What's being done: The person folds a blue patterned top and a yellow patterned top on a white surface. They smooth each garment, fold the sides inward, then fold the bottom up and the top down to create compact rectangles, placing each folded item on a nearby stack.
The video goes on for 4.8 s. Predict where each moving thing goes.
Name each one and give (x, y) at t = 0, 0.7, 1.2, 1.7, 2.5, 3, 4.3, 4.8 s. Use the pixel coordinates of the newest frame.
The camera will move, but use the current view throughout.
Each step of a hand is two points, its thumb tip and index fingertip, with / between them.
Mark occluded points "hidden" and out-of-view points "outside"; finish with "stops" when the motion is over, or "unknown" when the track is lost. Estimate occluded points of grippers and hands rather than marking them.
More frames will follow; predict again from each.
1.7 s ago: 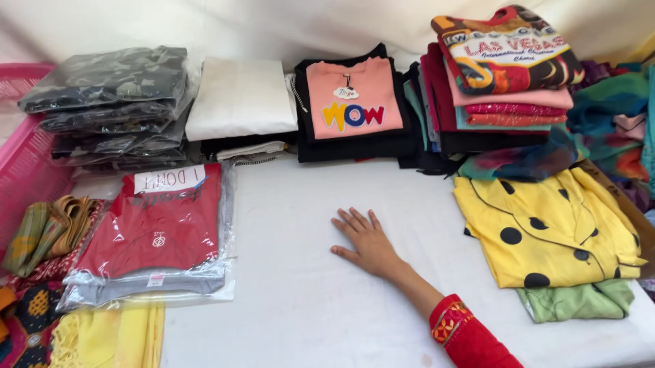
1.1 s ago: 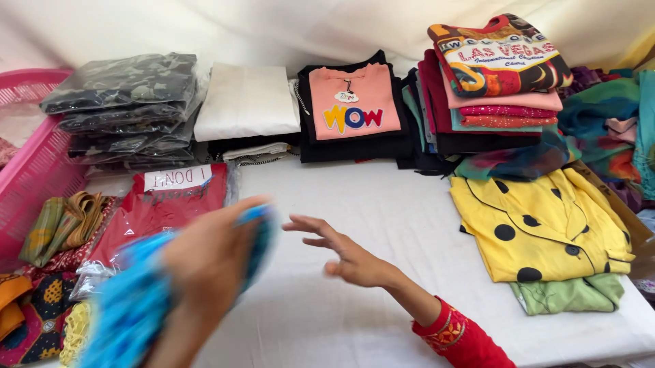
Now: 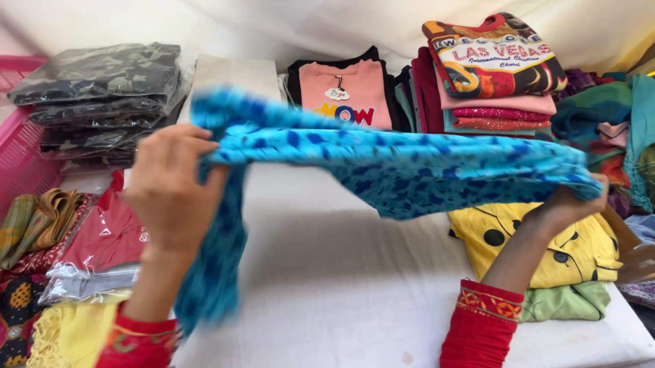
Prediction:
blue floral patterned pants: (368, 164) (378, 210) (373, 206) (369, 199) (305, 195) (304, 237) (323, 243) (323, 242)
right hand: (577, 166)/(574, 176) (564, 166)/(564, 177) (564, 164)/(564, 174) (562, 158)/(561, 167) (472, 171)/(474, 165) (387, 217)/(378, 208) (393, 241)/(390, 223) (385, 251)/(384, 219)

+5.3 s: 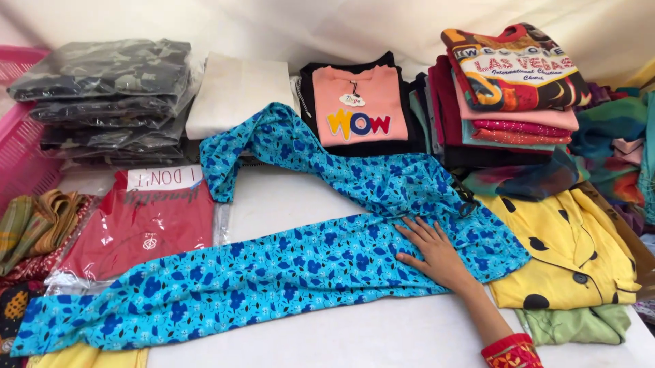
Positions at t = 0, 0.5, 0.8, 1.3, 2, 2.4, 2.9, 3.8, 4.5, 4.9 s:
blue floral patterned pants: (333, 250) (334, 252) (328, 252) (326, 253) (325, 245) (319, 247) (333, 250) stops
right hand: (398, 259)/(398, 227) (397, 258)/(397, 226) (399, 252)/(397, 227) (376, 214)/(367, 204) (486, 240)/(488, 233) (486, 238)/(499, 228) (533, 239)/(550, 221) (406, 199)/(410, 189) (432, 299)/(439, 279) (475, 288)/(459, 267)

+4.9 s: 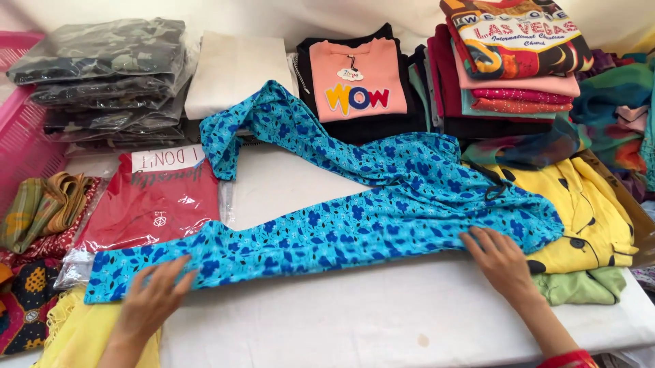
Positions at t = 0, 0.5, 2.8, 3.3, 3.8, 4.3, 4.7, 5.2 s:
blue floral patterned pants: (343, 223) (345, 247) (320, 259) (323, 265) (317, 211) (305, 208) (307, 205) (309, 211)
left hand: (179, 286)/(188, 272) (37, 320)/(35, 314) (81, 289)/(84, 273) (152, 291)/(131, 269) (149, 199)/(141, 183) (73, 254)/(71, 251) (178, 221)/(178, 218) (392, 244)/(387, 211)
right hand: (478, 252)/(462, 233) (478, 243)/(475, 232) (504, 206)/(502, 196) (417, 213)/(416, 199) (426, 160)/(432, 144) (516, 183)/(525, 188) (500, 202)/(509, 178) (501, 180)/(524, 175)

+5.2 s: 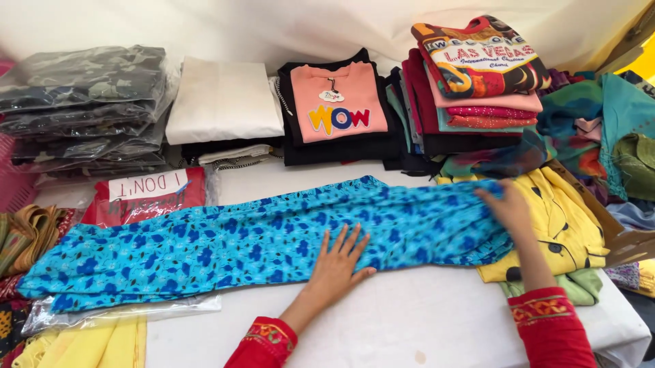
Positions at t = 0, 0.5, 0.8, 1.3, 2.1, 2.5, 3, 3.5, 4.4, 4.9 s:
blue floral patterned pants: (287, 237) (293, 240) (307, 236) (308, 238) (296, 239) (301, 241) (298, 236) (300, 234) (294, 236) (294, 238)
left hand: (373, 268)/(366, 234) (362, 254)/(359, 235) (234, 213)/(239, 201) (116, 238)/(105, 229) (128, 230)/(119, 218) (294, 225)/(286, 198) (373, 280)/(373, 238) (384, 288)/(391, 258) (382, 280)/(380, 249) (381, 282)/(379, 251)
right hand: (476, 194)/(497, 188) (424, 182)/(427, 170) (342, 196)/(344, 186) (335, 211)/(342, 195) (358, 177)/(360, 167) (347, 197)/(350, 188) (382, 173)/(392, 147) (469, 244)/(474, 208) (487, 214)/(514, 203) (487, 208)/(511, 210)

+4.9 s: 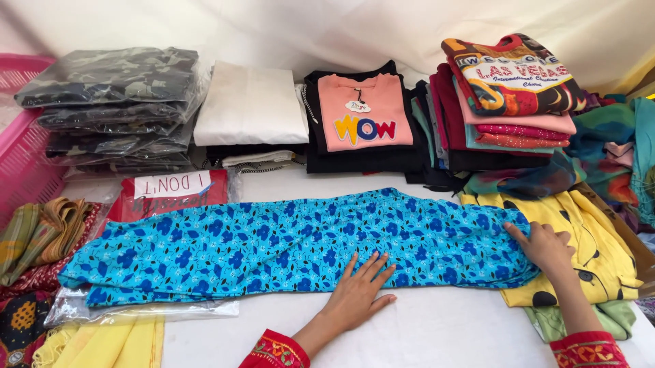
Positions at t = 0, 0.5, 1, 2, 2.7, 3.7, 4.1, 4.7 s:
blue floral patterned pants: (307, 245) (311, 246) (357, 241) (360, 237) (369, 238) (385, 236) stops
left hand: (396, 298)/(394, 266) (397, 298)/(393, 259) (397, 300)/(395, 266) (196, 285)/(202, 267) (107, 267)/(99, 266) (203, 235)/(181, 224) (158, 236)/(150, 239) (178, 247)/(156, 250)
right hand: (506, 228)/(531, 232) (510, 224)/(532, 221) (541, 210)/(583, 205) (349, 242)/(362, 208) (351, 243)/(361, 210) (346, 224)/(345, 212) (360, 212)/(348, 215) (338, 230)/(353, 191)

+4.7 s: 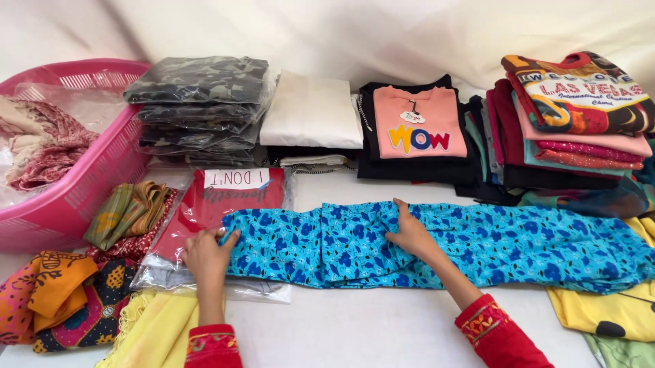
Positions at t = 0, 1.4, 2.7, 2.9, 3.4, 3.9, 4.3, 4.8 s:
blue floral patterned pants: (435, 245) (413, 250) (456, 249) (456, 250) (455, 249) (481, 248) (506, 242) (510, 246)
left hand: (236, 235)/(217, 235) (198, 245)/(188, 231) (286, 228)/(280, 219) (283, 231)/(269, 218) (275, 228)/(261, 224) (309, 226)/(292, 207) (404, 230)/(392, 207) (395, 261)/(383, 229)
right hand: (385, 235)/(402, 198) (356, 301)/(356, 289) (343, 258)/(344, 245) (321, 240)/(336, 216) (303, 254)/(311, 217) (332, 227)/(335, 214) (401, 221)/(403, 206) (395, 235)/(409, 203)

